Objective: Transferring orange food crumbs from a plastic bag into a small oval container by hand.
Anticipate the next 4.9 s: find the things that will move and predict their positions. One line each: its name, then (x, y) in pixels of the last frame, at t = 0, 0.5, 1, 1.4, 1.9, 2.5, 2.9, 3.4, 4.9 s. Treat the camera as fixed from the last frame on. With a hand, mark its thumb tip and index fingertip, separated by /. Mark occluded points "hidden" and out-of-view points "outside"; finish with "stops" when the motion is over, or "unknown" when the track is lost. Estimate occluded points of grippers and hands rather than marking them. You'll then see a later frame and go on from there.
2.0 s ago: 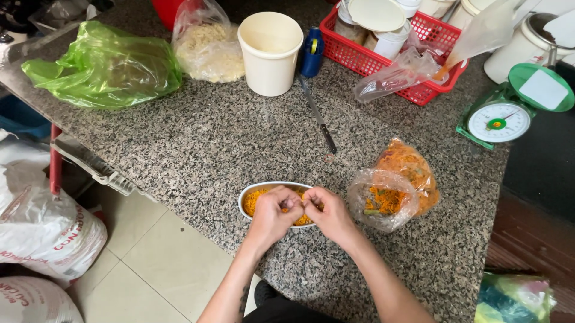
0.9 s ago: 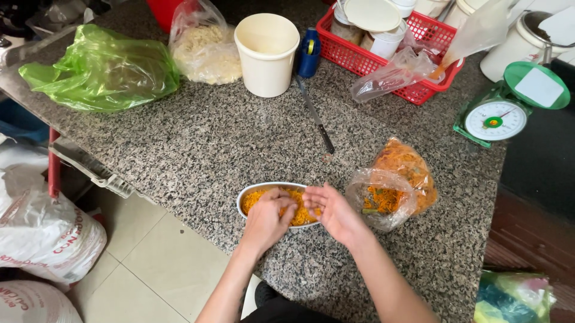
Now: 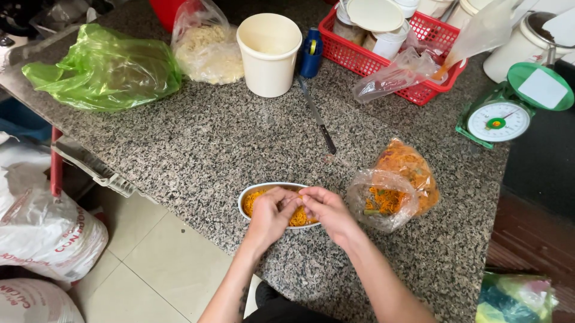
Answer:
left hand: (300, 204)/(300, 201) (297, 204)/(298, 203) (287, 204)/(290, 206) (299, 208)/(297, 206) (286, 202)/(283, 205) (295, 205)/(298, 207) (289, 192)/(295, 196) (292, 205)/(290, 207) (297, 205)/(296, 205)
right hand: (304, 198)/(300, 193) (304, 197)/(300, 188) (314, 192)/(312, 189) (306, 196)/(304, 193) (304, 200)/(300, 195) (304, 200)/(301, 194) (300, 202)/(295, 183) (303, 206)/(297, 199) (301, 192)/(293, 193)

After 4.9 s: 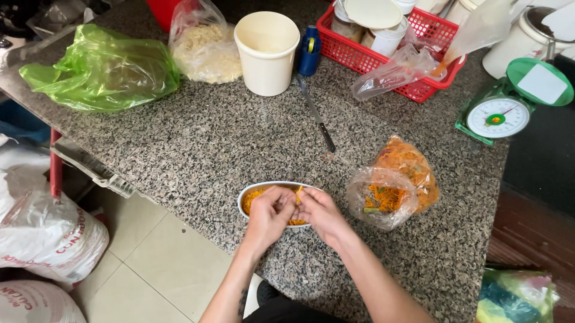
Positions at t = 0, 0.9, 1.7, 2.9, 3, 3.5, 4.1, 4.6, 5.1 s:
left hand: (295, 203)/(295, 203) (284, 200)/(289, 200) (274, 199)/(276, 201) (282, 204)/(285, 205) (286, 205)/(285, 209) (291, 208)/(289, 210) (294, 207)/(291, 205) (288, 204)/(290, 205) (289, 206)/(289, 207)
right hand: (300, 190)/(292, 191) (306, 191)/(300, 187) (301, 198)/(298, 188) (311, 192)/(307, 193) (308, 194)/(304, 192) (296, 200)/(293, 199) (306, 193)/(302, 191) (305, 195)/(299, 196) (297, 204)/(294, 202)

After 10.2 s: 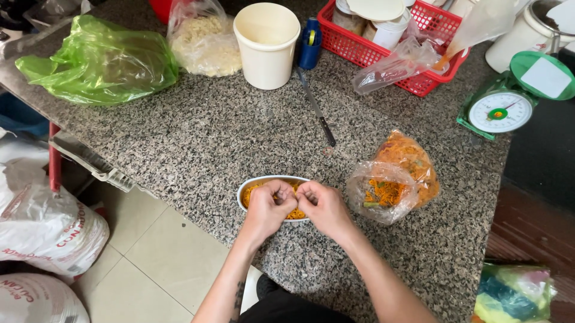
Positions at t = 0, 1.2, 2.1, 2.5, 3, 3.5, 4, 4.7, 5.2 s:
left hand: (295, 202)/(293, 202) (295, 203)/(295, 203) (278, 199)/(281, 198) (266, 198)/(270, 199) (283, 210)/(298, 197) (284, 211)/(297, 196) (285, 205)/(286, 202) (386, 199)/(389, 202) (394, 198)/(399, 194)
right hand: (300, 198)/(298, 198) (302, 195)/(300, 191) (309, 192)/(306, 193) (316, 191)/(312, 189) (307, 204)/(304, 199) (309, 202)/(298, 196) (377, 203)/(368, 197) (430, 199)/(420, 178) (424, 194)/(417, 187)

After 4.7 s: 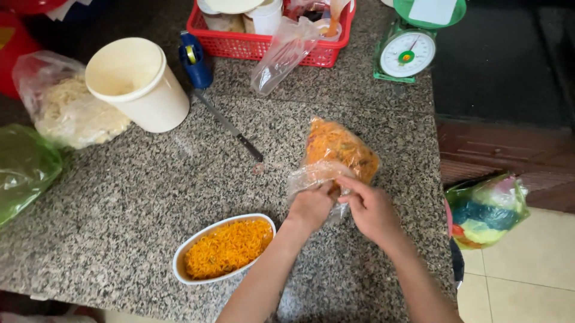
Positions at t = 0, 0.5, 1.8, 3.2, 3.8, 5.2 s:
clump of orange shredded food: (333, 190) (330, 197) (209, 261) (212, 258) (214, 260) (227, 263)
left hand: (323, 203)/(329, 202) (326, 203)/(330, 196) (206, 266)/(205, 253) (204, 264)/(205, 257) (208, 263)/(212, 256) (206, 272)/(209, 267)
right hand: (354, 199)/(336, 179) (349, 192)/(342, 185) (212, 253)/(214, 252) (216, 255)/(214, 250) (218, 252)/(216, 258) (223, 246)/(219, 249)

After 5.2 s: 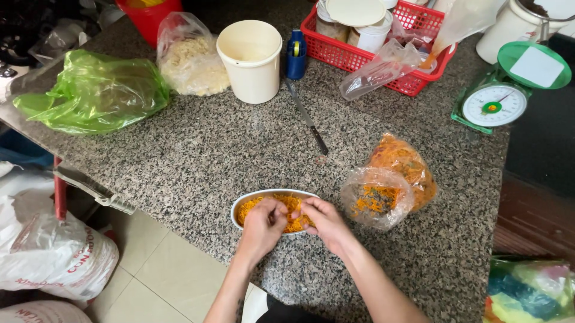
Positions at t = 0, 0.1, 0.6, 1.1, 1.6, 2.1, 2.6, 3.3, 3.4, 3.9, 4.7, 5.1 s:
clump of orange shredded food: (301, 218) (302, 219) (293, 214) (293, 212) (292, 212) (296, 207) (292, 209) (284, 205) (287, 207) (281, 206) (292, 213) (292, 210)
left hand: (283, 218)/(286, 215) (284, 215)/(288, 214) (288, 216)/(289, 216) (289, 215)/(290, 213) (290, 212)/(292, 208) (292, 212)/(294, 211) (285, 214)/(285, 213) (274, 209)/(276, 208) (278, 210)/(281, 209) (271, 208)/(274, 209) (291, 212)/(292, 213) (284, 213)/(285, 215)
right hand: (301, 203)/(297, 205) (301, 206)/(297, 207) (295, 212)/(294, 209) (296, 214)/(292, 210) (295, 211)/(293, 211) (299, 205)/(296, 210) (301, 212)/(298, 214) (303, 209)/(301, 216) (301, 215)/(296, 211) (303, 206)/(300, 214) (296, 213)/(292, 211) (300, 209)/(296, 209)

